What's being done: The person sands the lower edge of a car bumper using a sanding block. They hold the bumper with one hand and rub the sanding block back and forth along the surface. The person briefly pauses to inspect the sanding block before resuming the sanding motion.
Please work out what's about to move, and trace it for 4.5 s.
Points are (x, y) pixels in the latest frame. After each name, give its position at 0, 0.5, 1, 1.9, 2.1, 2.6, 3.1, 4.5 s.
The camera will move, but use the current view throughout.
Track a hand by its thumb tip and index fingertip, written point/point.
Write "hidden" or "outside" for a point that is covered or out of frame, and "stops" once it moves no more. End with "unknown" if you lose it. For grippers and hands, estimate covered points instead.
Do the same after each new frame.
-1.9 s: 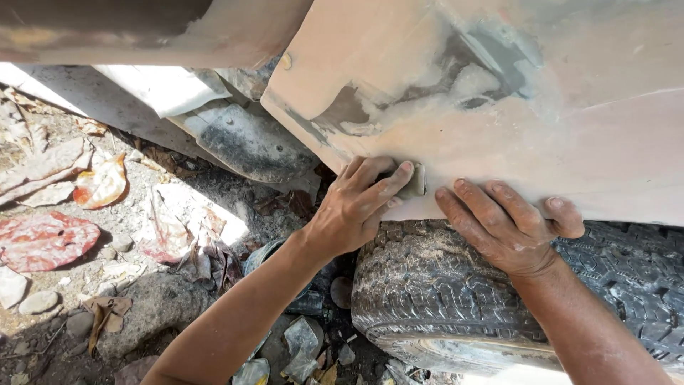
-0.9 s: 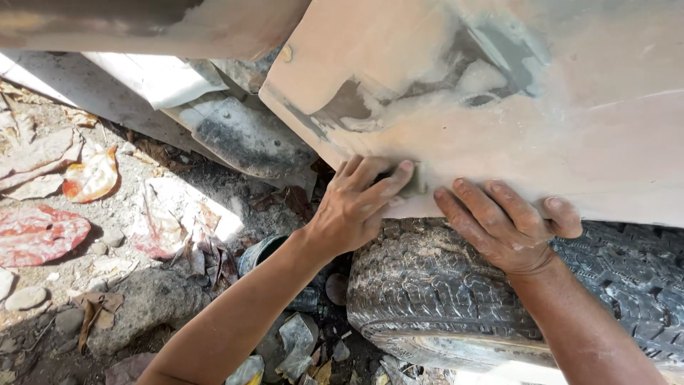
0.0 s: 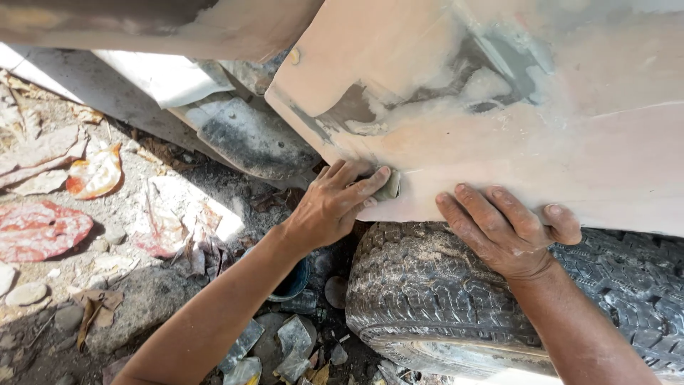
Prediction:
small gray-green sanding block: (386, 183) (407, 180) (383, 183) (402, 182) (404, 182) (418, 181) (381, 184) (421, 176)
left hand: (369, 194)/(389, 171) (382, 193)/(410, 170) (365, 188)/(386, 173) (384, 190)/(409, 172) (395, 192)/(411, 172) (396, 186)/(426, 170) (369, 193)/(385, 172) (412, 194)/(427, 164)
right hand: (449, 198)/(443, 186) (446, 197)/(443, 184) (449, 199)/(442, 186) (449, 198)/(441, 190) (448, 197)/(442, 191) (448, 197)/(445, 189) (458, 192)/(448, 199) (452, 190)/(457, 199)

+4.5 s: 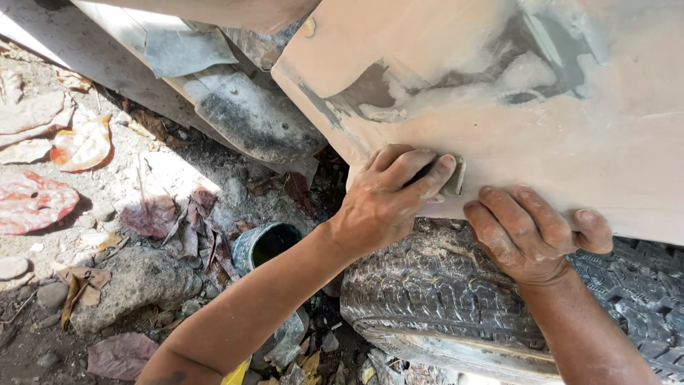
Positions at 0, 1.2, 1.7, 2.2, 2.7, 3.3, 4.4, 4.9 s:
small gray-green sanding block: (444, 174) (401, 175) (421, 177) (400, 176) (423, 176) (403, 180) (425, 177) (406, 179)
left hand: (430, 192)/(452, 162) (388, 181)/(406, 164) (407, 184)/(426, 166) (394, 186)/(408, 165) (413, 192)/(429, 164) (397, 185)/(418, 172) (423, 188)/(432, 166) (398, 188)/(417, 169)
right hand: (472, 191)/(478, 201) (473, 196)/(473, 202) (472, 197)/(472, 203) (469, 200)/(469, 199) (476, 198)/(475, 203) (470, 206)/(471, 206) (472, 196)/(472, 204) (473, 200)/(472, 205)

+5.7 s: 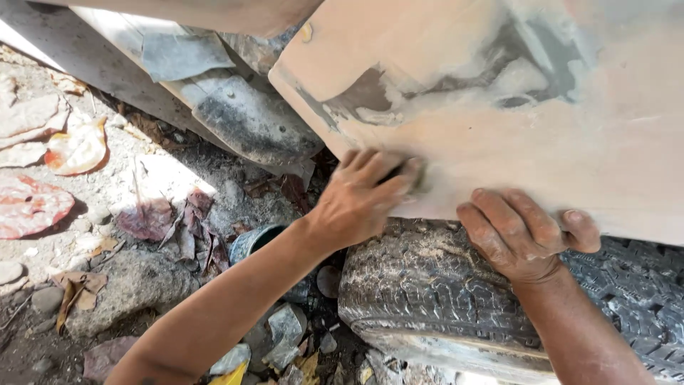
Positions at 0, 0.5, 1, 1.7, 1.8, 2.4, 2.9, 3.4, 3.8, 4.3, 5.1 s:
small gray-green sanding block: (407, 174) (419, 175) (401, 177) (400, 177) (436, 176) (407, 179) (457, 177) (417, 180) (409, 181) (400, 183) (414, 162)
left hand: (396, 178)/(423, 167) (402, 180)/(430, 166) (390, 178)/(415, 168) (401, 179)/(416, 168) (426, 185)/(450, 165) (405, 188)/(419, 171) (452, 189)/(470, 164) (411, 181)/(431, 172) (407, 189)/(421, 173) (407, 191)/(418, 175) (406, 185)/(418, 154)
right hand: (480, 195)/(475, 205) (469, 195)/(471, 204) (468, 196)/(466, 202) (466, 199)/(466, 202) (467, 192)/(469, 200) (464, 196)/(465, 202) (466, 188)/(469, 198) (457, 201)/(464, 205) (460, 200)/(463, 204) (489, 188)/(464, 206) (483, 194)/(471, 207)

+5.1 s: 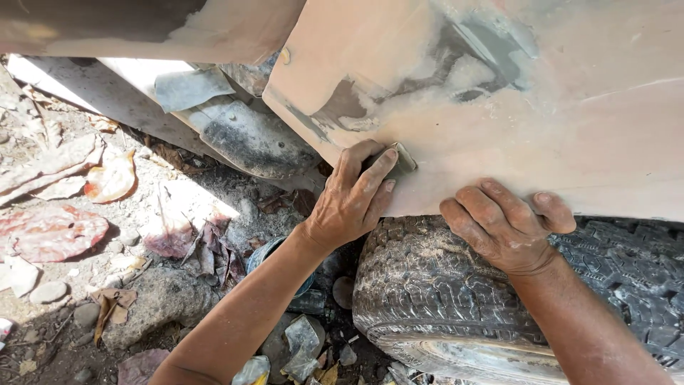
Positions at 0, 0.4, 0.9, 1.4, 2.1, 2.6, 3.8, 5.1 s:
small gray-green sanding block: (395, 160) (399, 160) (388, 166) (394, 163) (380, 165) (374, 165) (380, 165) (393, 162)
left hand: (391, 183)/(396, 153) (396, 176)/(408, 159) (362, 165)/(398, 164) (378, 161)/(409, 160) (374, 161)/(392, 162) (368, 179)/(373, 152) (372, 173)/(382, 154) (380, 157)/(400, 150)
right hand: (468, 187)/(458, 200) (469, 185)/(459, 200) (458, 190)/(452, 204) (454, 187)/(453, 199) (446, 199)/(444, 194) (457, 204)/(445, 192) (451, 199)/(446, 193) (453, 198)/(456, 200)

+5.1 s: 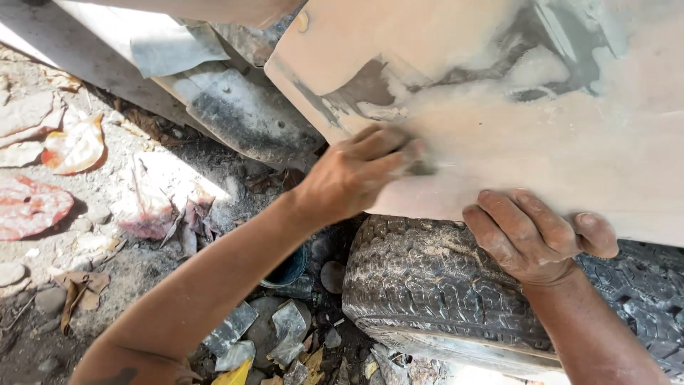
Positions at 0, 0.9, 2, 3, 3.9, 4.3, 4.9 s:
small gray-green sanding block: (415, 158) (438, 161) (432, 159) (456, 157) (270, 196) (246, 188) (236, 184)
left hand: (399, 151)/(425, 146) (424, 154)/(447, 146) (418, 156)/(442, 143) (448, 166)/(464, 139) (273, 190)/(259, 165) (250, 180)/(236, 157) (234, 175)/(223, 152)
right hand: (476, 202)/(479, 204) (468, 196)/(476, 202) (481, 197)/(476, 198) (482, 188)/(473, 197) (396, 209)/(390, 171) (487, 211)/(489, 166) (432, 215)/(423, 172)

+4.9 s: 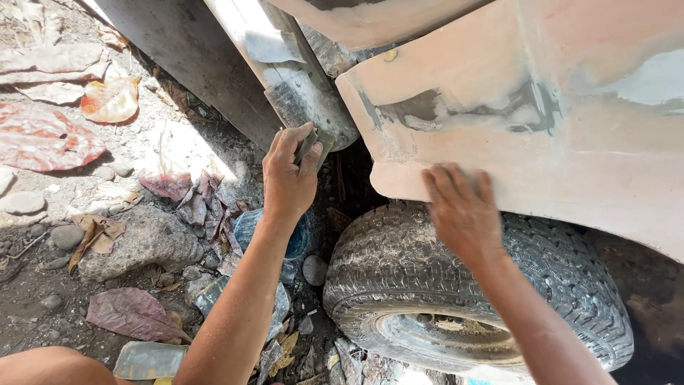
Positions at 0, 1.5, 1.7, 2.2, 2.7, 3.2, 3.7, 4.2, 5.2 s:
small gray-green sanding block: (314, 148) (378, 220) (387, 232) (365, 231) (386, 205) (430, 141) (441, 146) (452, 148) (479, 145)
left hand: (315, 140)/(311, 122) (371, 194)/(367, 187) (379, 206)/(388, 218) (360, 203)/(366, 220) (387, 200)/(376, 195) (422, 146)/(426, 131) (431, 146)/(439, 134) (438, 151)/(453, 132) (467, 150)/(478, 128)
right hand: (430, 202)/(426, 171) (397, 235)/(411, 189) (398, 237)/(403, 194) (385, 242)/(370, 206) (393, 224)/(389, 203) (492, 186)/(529, 154) (494, 170)/(496, 161) (482, 170)/(489, 165) (482, 167)/(489, 161)

